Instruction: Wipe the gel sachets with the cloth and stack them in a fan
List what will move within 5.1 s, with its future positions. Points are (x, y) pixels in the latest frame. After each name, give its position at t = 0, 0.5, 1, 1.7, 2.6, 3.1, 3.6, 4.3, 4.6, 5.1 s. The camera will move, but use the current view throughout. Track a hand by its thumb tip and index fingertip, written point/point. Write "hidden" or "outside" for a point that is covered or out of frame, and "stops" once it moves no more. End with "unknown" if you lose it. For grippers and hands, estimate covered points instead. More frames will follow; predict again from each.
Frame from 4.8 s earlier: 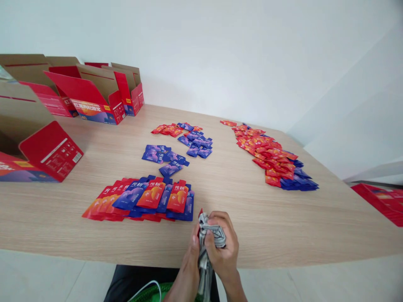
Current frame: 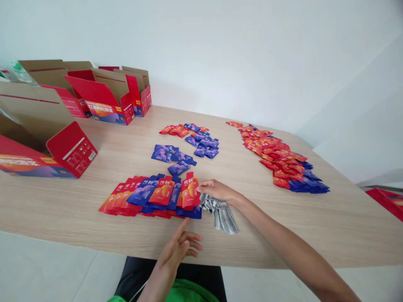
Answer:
grey striped cloth: (220, 213) (214, 214) (247, 216) (209, 167) (225, 244) (235, 249) (210, 244) (223, 242) (251, 253) (215, 262)
red gel sachet: (190, 192) (182, 194) stops
blue gel sachet: (200, 151) (200, 151) (200, 151) (198, 148) (211, 210) (195, 227) (201, 231) (212, 230) (216, 257) (205, 225)
left hand: (186, 238)/(192, 219) (198, 247)/(209, 247) (189, 233)/(195, 235) unknown
right hand: (192, 190)/(196, 195) (186, 195)/(190, 200) (227, 190)/(225, 194) (197, 155)/(198, 151) (227, 221)/(228, 229) (240, 225)/(234, 234) (210, 231)/(208, 233) (225, 228)/(226, 231) (263, 232)/(265, 239) (214, 251)/(206, 252)

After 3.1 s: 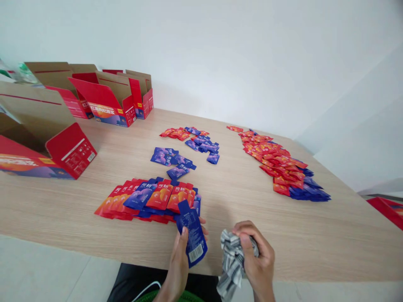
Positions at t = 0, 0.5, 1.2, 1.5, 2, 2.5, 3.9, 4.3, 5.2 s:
grey striped cloth: (233, 258) (207, 252) (221, 251) (249, 263) (212, 272) (215, 266) (229, 264) (231, 258) (236, 232)
blue gel sachet: (192, 235) (199, 239) (209, 237) (212, 268) (201, 234) (205, 235) (185, 238) (192, 228) (206, 205)
left hand: (185, 228)/(200, 226) (193, 245)/(202, 236) (210, 247)/(207, 223) (215, 251)/(215, 247) (189, 229)/(205, 223) (202, 237)/(215, 238) (178, 220)/(191, 217) (188, 229)/(185, 210) (191, 244)/(199, 246)
right hand: (238, 233)/(232, 242) (208, 239)/(205, 240) (223, 235)/(224, 239) (262, 241)/(264, 248) (211, 260)/(202, 261) (213, 257)/(205, 260) (193, 232)/(199, 249) (200, 226)/(204, 241) (212, 203)/(214, 212)

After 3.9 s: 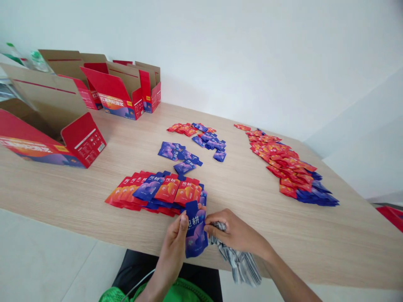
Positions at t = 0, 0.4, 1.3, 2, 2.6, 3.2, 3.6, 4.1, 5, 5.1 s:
grey striped cloth: (237, 259) (238, 254) (242, 229) (235, 238) (236, 235) (236, 234) (236, 234) (236, 234) (213, 183) (210, 180)
blue gel sachet: (195, 231) (201, 222) (213, 201) (205, 204) stops
red gel sachet: (167, 189) (167, 189) (167, 189) (167, 189) (167, 189) (169, 187) (172, 184) (176, 182) stops
blue gel sachet: (149, 187) (149, 187) (149, 187) (149, 187) (149, 187) (154, 183) (157, 181) (157, 179) stops
left hand: (187, 214)/(198, 212) (195, 223)/(192, 204) (198, 237)/(205, 240) (196, 237)/(204, 245) (151, 203)/(155, 193) (159, 198)/(160, 187) (162, 194)/(166, 187) (173, 197)/(175, 188) (174, 238)/(186, 235) (177, 240)/(188, 237)
right hand: (201, 226)/(207, 243) (207, 221)/(211, 235) (219, 200)/(219, 209) (210, 206)/(212, 216) (207, 205)/(211, 216) (206, 205)/(211, 215) (206, 205)/(210, 215) (207, 205)/(210, 214) (198, 165)/(202, 165) (195, 163)/(200, 162)

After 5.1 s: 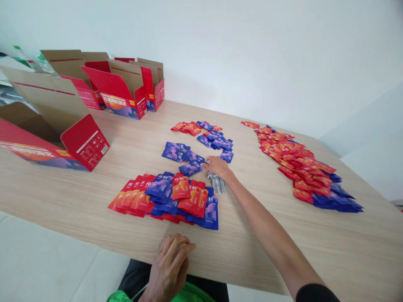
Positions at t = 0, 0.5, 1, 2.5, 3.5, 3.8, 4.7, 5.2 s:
grey striped cloth: (217, 183) (216, 179) (232, 180) (252, 262) (269, 292) (264, 282) (246, 274) (248, 273)
blue gel sachet: (190, 169) (192, 168) (219, 161) (244, 249) (232, 250) (247, 279) (182, 201) (170, 191)
left hand: (182, 250)/(194, 248) (181, 248)/(193, 248) (182, 250)/(194, 253) (235, 267)/(236, 238) (229, 261)/(224, 237) outside/(256, 271) (182, 208)/(175, 202) (165, 191)/(161, 198)
right hand: (201, 165)/(206, 163) (202, 164)/(203, 161) (226, 156)/(227, 156) (266, 241)/(258, 244) (293, 284)/(284, 283) (275, 259)/(271, 262) (262, 246)/(254, 251) (265, 245)/(258, 249)

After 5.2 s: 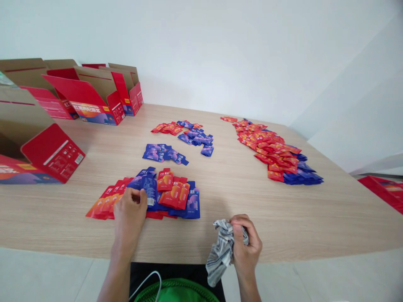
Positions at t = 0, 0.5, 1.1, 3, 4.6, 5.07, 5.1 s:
grey striped cloth: (222, 249) (222, 248) (221, 247) hidden (196, 248) (207, 236) (207, 237)
blue gel sachet: (149, 190) (152, 193) (151, 192) (160, 185) stops
blue gel sachet: (207, 151) (207, 151) (207, 151) hidden hidden (203, 264) (203, 264)
left hand: (143, 191)/(141, 197) (143, 193)/(141, 205) (147, 198)/(143, 209) (187, 245)/(187, 260) unknown

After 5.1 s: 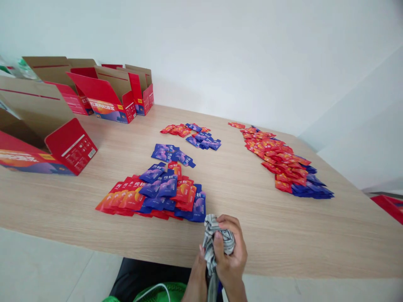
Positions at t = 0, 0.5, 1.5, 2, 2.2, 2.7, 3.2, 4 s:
grey striped cloth: (215, 242) (215, 253) (263, 270) (208, 278) (215, 271) (206, 277) (184, 274) (158, 254)
blue gel sachet: (210, 268) (205, 246) (206, 264) (197, 237) (202, 241) (176, 239) (167, 237) (154, 195)
left hand: (202, 246)/(212, 243) (198, 242)/(209, 236) (206, 237)/(210, 239) (191, 225)/(204, 219) (203, 238)/(213, 230) (183, 227)/(168, 211) (173, 219)/(153, 203) (144, 213)/(129, 196)
right hand: (219, 232)/(215, 231) (218, 238)/(215, 238) (276, 259)/(270, 257) (201, 278)/(196, 279) (215, 263)/(210, 265) (189, 280)/(195, 269) (172, 257)/(173, 259) (153, 200)/(143, 225)

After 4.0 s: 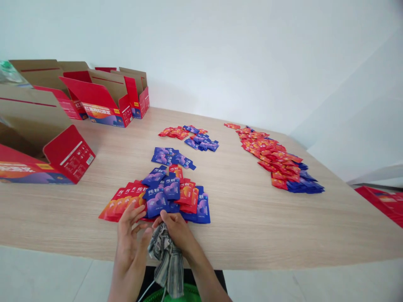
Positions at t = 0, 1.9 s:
grey striped cloth: (167, 258) (185, 152)
blue gel sachet: (156, 200) (157, 212)
right hand: (159, 205)/(149, 231) (177, 142)/(180, 138)

